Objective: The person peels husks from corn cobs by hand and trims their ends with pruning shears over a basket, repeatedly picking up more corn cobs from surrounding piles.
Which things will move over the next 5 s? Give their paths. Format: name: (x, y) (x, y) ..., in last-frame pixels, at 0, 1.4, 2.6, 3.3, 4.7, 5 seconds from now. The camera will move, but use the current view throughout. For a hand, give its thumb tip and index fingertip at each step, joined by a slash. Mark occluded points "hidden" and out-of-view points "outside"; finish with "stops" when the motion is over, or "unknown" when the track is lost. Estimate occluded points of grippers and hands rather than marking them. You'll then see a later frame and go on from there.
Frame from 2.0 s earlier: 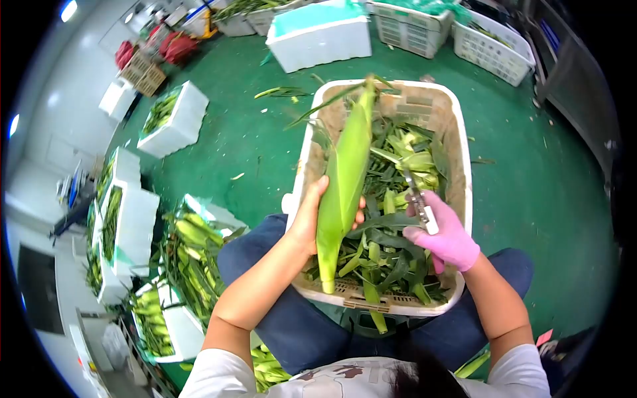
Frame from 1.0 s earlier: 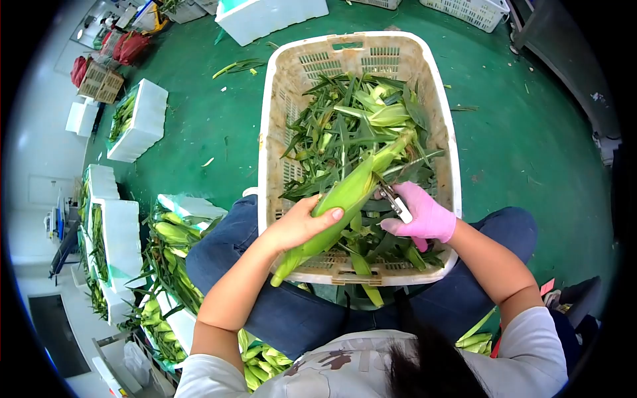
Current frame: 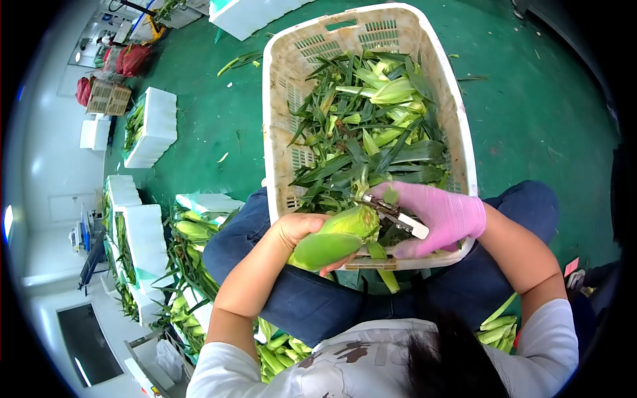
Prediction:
pruning shears with pink and white handles: (396, 216) (476, 82) (375, 145) (377, 243) (392, 125) (414, 116)
green corn cob: (334, 240) (415, 116) (289, 142) (236, 195) (350, 176) (345, 181)
left hand: (317, 220)/(355, 251) (324, 162)/(313, 125) (251, 148)/(277, 126) (204, 168)/(242, 175) (366, 200)/(350, 160) (328, 176)/(344, 156)
right hand: (397, 250)/(371, 208) (428, 102)/(431, 83) (367, 177)/(369, 152) (384, 271)/(350, 254) (372, 156)/(365, 136) (392, 144)/(382, 121)

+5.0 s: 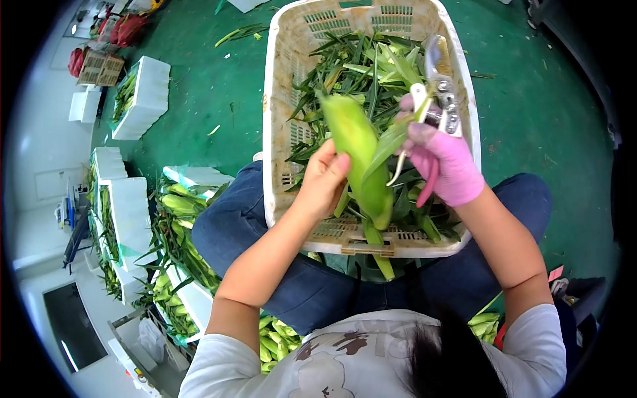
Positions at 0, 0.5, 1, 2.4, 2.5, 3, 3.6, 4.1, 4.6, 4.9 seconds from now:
pruning shears with pink and white handles: (441, 99) (483, 73) (404, 143) (376, 182) (337, 241) (371, 178) (397, 124) (341, 240) (388, 151) (440, 150)
green corn cob: (358, 159) (274, 139) (363, 167) (379, 142) (388, 142) (175, 307) hidden hidden hidden hidden
green corn cob: hidden hidden hidden hidden hidden hidden hidden (187, 216) (139, 190) (176, 119)
left hand: (341, 152)/(357, 132) (253, 121)/(287, 98) (360, 176)/(366, 140) (332, 157)/(376, 181) (338, 161)/(375, 175) (176, 283)/(183, 273) (211, 328)/(201, 325) (183, 199)/(182, 209) (129, 194)/(133, 188) (154, 121)/(185, 92)
right hand: (417, 125)/(405, 100) (465, 92)/(466, 67) (385, 174)/(386, 158) (377, 199)/(372, 172) (357, 232)/(361, 220) (404, 247)/(412, 235) (393, 142)/(390, 124) (334, 253)/(344, 233) (376, 179)/(377, 177) (442, 130)/(420, 135)

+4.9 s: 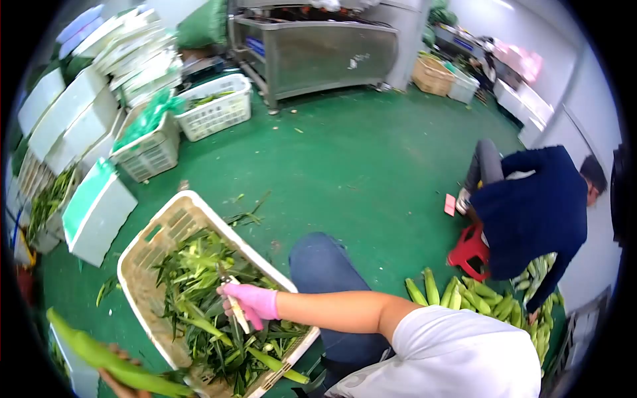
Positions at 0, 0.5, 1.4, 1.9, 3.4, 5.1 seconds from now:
pruning shears with pink and white handles: (233, 297) (221, 309) (222, 304) (223, 323) (210, 323) (244, 368)
green corn cob: (111, 360) (183, 341) (203, 349) (218, 342) (192, 332) hidden
left hand: (103, 362)/(106, 345) (167, 343)/(185, 333) (209, 350)/(198, 341) (226, 349)/(212, 334) (204, 343)/(183, 333) unknown
right hand: (219, 289)/(220, 299) (224, 326)/(215, 298) (229, 312)/(224, 302) (240, 341)/(233, 328) (220, 342)/(200, 313) (255, 372)/(250, 365)

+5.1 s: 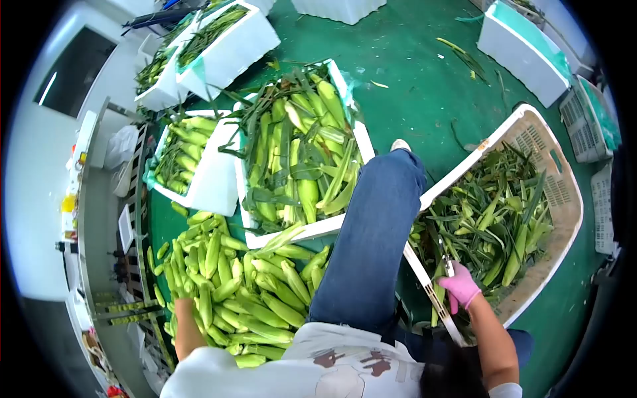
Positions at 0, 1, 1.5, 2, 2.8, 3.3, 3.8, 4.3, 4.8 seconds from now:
pruning shears with pink and white handles: (447, 263) (520, 275) (561, 271) (589, 294) (546, 265) (545, 265) (524, 258) (543, 280) (517, 263)
green corn cob: hidden hidden (570, 228) (572, 259) (534, 220) (532, 228) (506, 232) (498, 237) (500, 232)
left hand: (186, 288)/(181, 288) (303, 147)/(293, 124) (559, 240)/(562, 226) (491, 207)/(489, 196) (533, 219)/(526, 230) (518, 246)/(527, 210) (511, 240)/(499, 231) (499, 244)/(498, 226) (514, 248)/(492, 258)
right hand: (444, 279)/(447, 268) (515, 292)/(515, 290) (557, 276)/(553, 261) (584, 285)/(589, 284) (536, 272)/(547, 252) (534, 273)/(549, 253) (516, 266)/(522, 257) (533, 278)/(548, 266) (505, 269)/(504, 259)

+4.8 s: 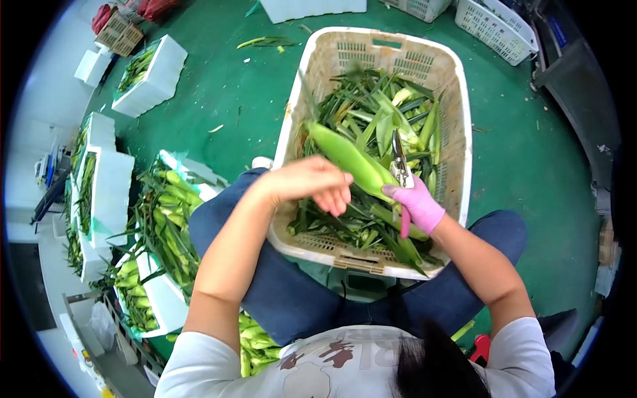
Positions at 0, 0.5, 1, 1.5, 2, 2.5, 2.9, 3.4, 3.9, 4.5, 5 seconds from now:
pruning shears with pink and white handles: (401, 169) (414, 168) (406, 160) (413, 149) (407, 181) (434, 144) (417, 156) (436, 151) (435, 142) (413, 190) (526, 85)
green corn cob: (353, 164) (353, 151) (349, 127) (355, 145) (351, 167) (376, 159) (383, 171) (398, 158) (385, 173) (348, 188) (502, 50)
left hand: (352, 176)/(344, 203) (313, 116)/(349, 118) (359, 143)/(341, 119) (361, 167)/(356, 128) (350, 177)/(360, 156) (374, 184)/(380, 146) (371, 191)/(388, 155) (403, 175)/(379, 170) (371, 146)/(381, 162) (360, 206)/(365, 202) (236, 250)/(246, 240)
right hand: (385, 190)/(389, 177) (397, 186)/(403, 163) (397, 183)/(402, 151) (403, 173)/(403, 159) (409, 214)/(397, 185) (417, 168)/(412, 160) (410, 177)/(406, 166) (413, 168)/(413, 149) (424, 158)/(410, 144) (388, 217)/(390, 202) (532, 73)/(513, 65)

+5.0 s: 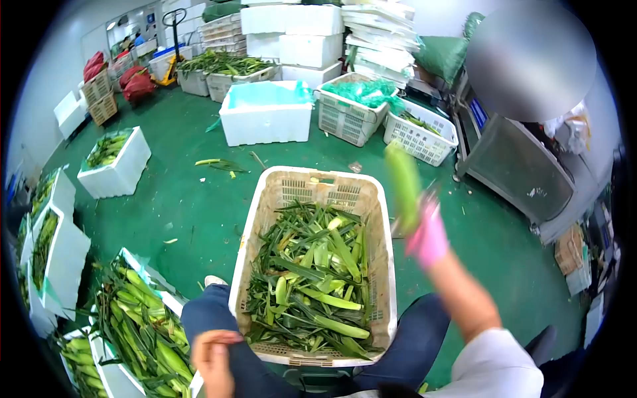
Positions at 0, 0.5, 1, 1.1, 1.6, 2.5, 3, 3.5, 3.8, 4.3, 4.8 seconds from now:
pruning shears with pink and white handles: (422, 207) (342, 287) (325, 295) (323, 288) (356, 260) (356, 248) (334, 284) (332, 285) (337, 286) (336, 277) (338, 290)
green corn cob: hidden (167, 360) (154, 354) (133, 343) (317, 287) (282, 270) (270, 297) (296, 279) (295, 300) (294, 282) (315, 285)
left hand: (221, 342)/(227, 337) (150, 360)/(153, 358) (147, 343)/(148, 337) (119, 328)/(127, 320) (310, 268)/(316, 268) (272, 247)/(288, 250) (271, 276)/(271, 270) (303, 294)/(296, 269) (305, 296)/(308, 282) (304, 291)/(296, 267) (330, 333)/(344, 317)
right hand: (425, 197)/(412, 195) (349, 284)/(338, 279) (323, 301)/(313, 300) (319, 293)/(308, 293) (347, 273)/(347, 263) (355, 263)/(364, 251) (327, 299)/(330, 277) (327, 305)/(329, 275) (331, 306)/(335, 270) (331, 294)/(330, 291) (334, 291)/(320, 296)

